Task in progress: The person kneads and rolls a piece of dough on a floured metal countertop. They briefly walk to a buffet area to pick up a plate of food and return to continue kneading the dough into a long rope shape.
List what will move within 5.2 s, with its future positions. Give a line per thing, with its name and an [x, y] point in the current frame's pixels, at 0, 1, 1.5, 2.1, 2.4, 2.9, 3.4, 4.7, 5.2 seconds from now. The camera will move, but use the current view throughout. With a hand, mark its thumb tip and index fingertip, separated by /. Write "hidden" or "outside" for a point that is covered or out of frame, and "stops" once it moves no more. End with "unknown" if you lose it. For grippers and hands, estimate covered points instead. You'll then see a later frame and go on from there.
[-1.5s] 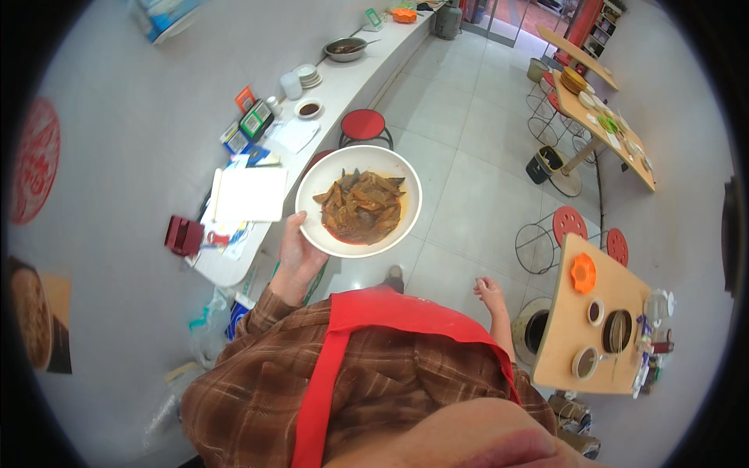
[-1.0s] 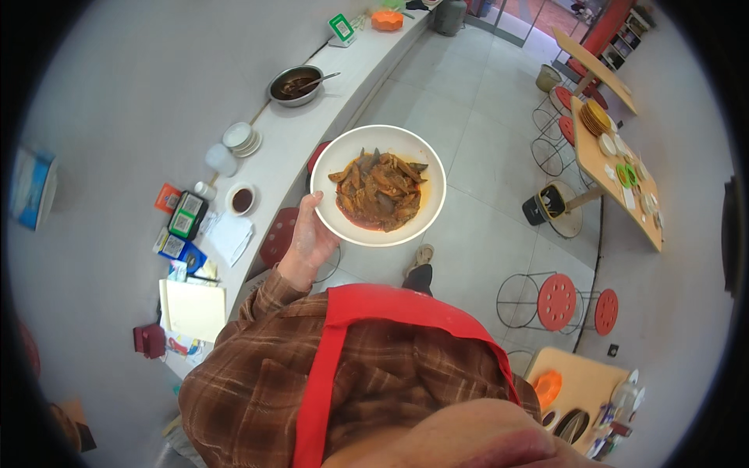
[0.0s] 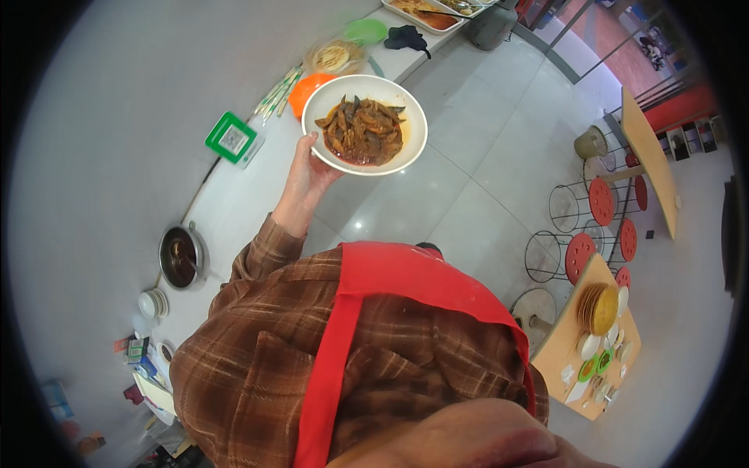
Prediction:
orange bowl with white inside: [365, 125] [397, 15] [392, 14] [393, 4] [394, 8] outside [391, 18] outside outside
pile of brown braised food: [363, 130] [387, 28] [389, 29] [393, 30] [393, 30] [393, 30] [393, 30] hidden hidden
left hand: [315, 134]/[330, 130] [385, 13]/[381, 18] [394, 11]/[376, 6] outside outside/[370, 1] outside [394, 17]/[385, 24] outside outside
right hand: [495, 312]/[491, 314] [525, 136]/[523, 140] [510, 89]/[509, 95] [508, 86]/[508, 91] [502, 83]/[502, 87] [500, 78]/[501, 84] [498, 77]/[498, 81] [422, 159]/[423, 156] [397, 312]/[391, 295]

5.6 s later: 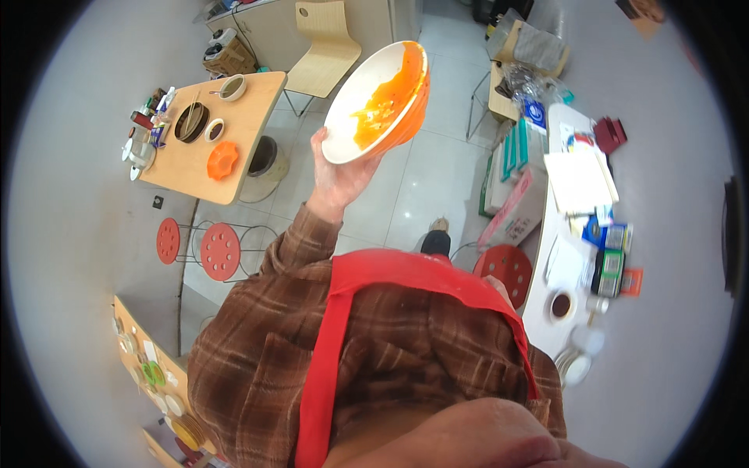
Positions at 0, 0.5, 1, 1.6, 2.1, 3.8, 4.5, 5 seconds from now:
orange bowl with white inside: [377, 103] [428, 13] outside outside outside outside outside hidden
left hand: [326, 127]/[365, 115] [398, 12]/[415, 17] outside outside outside outside outside outside
right hand: [482, 279]/[481, 278] [494, 98]/[492, 99] [506, 56]/[505, 60] outside outside outside outside outside

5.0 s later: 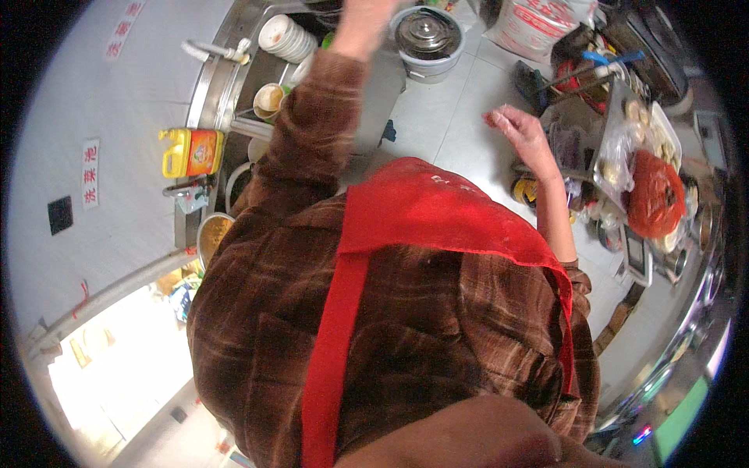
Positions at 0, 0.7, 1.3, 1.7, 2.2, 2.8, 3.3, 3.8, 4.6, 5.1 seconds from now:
left hand: outside [642, 243]/[638, 263] [598, 376]/[589, 363] [571, 425]/[568, 426] [553, 454]/[539, 457] [555, 460]/[545, 458] outside outside outside outside
right hand: [495, 117]/[488, 118] [627, 283]/[634, 268] [590, 374]/[598, 367] [557, 428]/[558, 428] [541, 446]/[537, 450] [570, 440]/[569, 439] [558, 454]/[553, 454] [585, 445]/[578, 450] [585, 432]/[583, 432] [597, 419]/[598, 415]

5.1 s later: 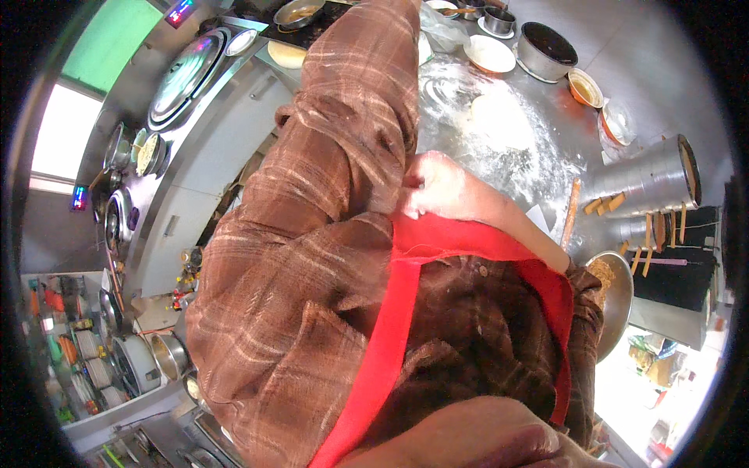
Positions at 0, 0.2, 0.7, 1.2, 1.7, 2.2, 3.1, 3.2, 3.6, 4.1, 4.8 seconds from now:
left hand: outside outside outside outside outside [596, 115]/[598, 110] [587, 110]/[586, 106] [589, 103]/[589, 102] [595, 83]/[601, 92] [589, 84]/[595, 90] [587, 76]/[590, 84]
right hand: [402, 202]/[396, 201] [438, 88]/[434, 83] [359, 109]/[366, 100] [407, 117]/[418, 93] [399, 165]/[388, 150] [513, 93]/[505, 76] [520, 96]/[517, 79] [515, 92]/[513, 75] [506, 75]/[500, 63] [525, 81]/[513, 78] [524, 81]/[511, 78]

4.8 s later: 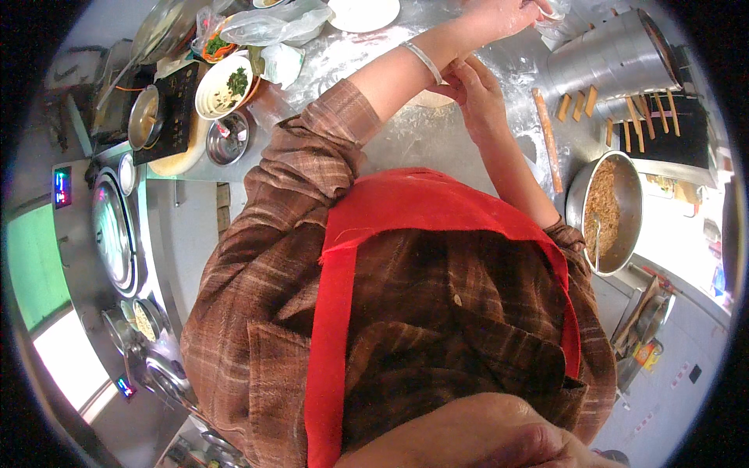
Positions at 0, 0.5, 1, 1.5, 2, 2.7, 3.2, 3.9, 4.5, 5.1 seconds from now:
left hand: [538, 7]/[542, 13] [547, 18]/[549, 20] [499, 124]/[504, 126] [472, 129]/[484, 125] [489, 140]/[505, 137] [499, 147]/[506, 138] [491, 157]/[495, 141] [480, 166]/[478, 144] [478, 161]/[468, 144] [483, 132]/[472, 123]
right hand: [459, 56]/[437, 55] [456, 64]/[439, 61] [474, 88]/[464, 84] [406, 116]/[394, 95] [417, 102]/[420, 91] [423, 105]/[427, 99] [424, 91]/[430, 84] [399, 105]/[409, 95] [398, 96]/[408, 90] [413, 90]/[417, 87]

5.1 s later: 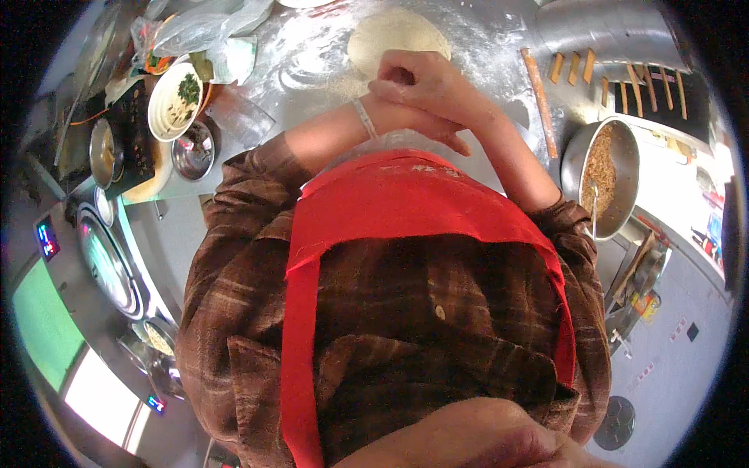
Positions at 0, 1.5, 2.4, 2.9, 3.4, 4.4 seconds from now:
left hand: [466, 115]/[452, 100] [417, 77]/[409, 68] [424, 64]/[455, 69] outside [478, 25]/[497, 21] [482, 73]/[497, 65]
right hand: [380, 87]/[385, 79] [528, 77]/[515, 72] [416, 86]/[423, 60] [435, 66]/[399, 56] [459, 63]/[432, 56] [446, 85]/[438, 71]

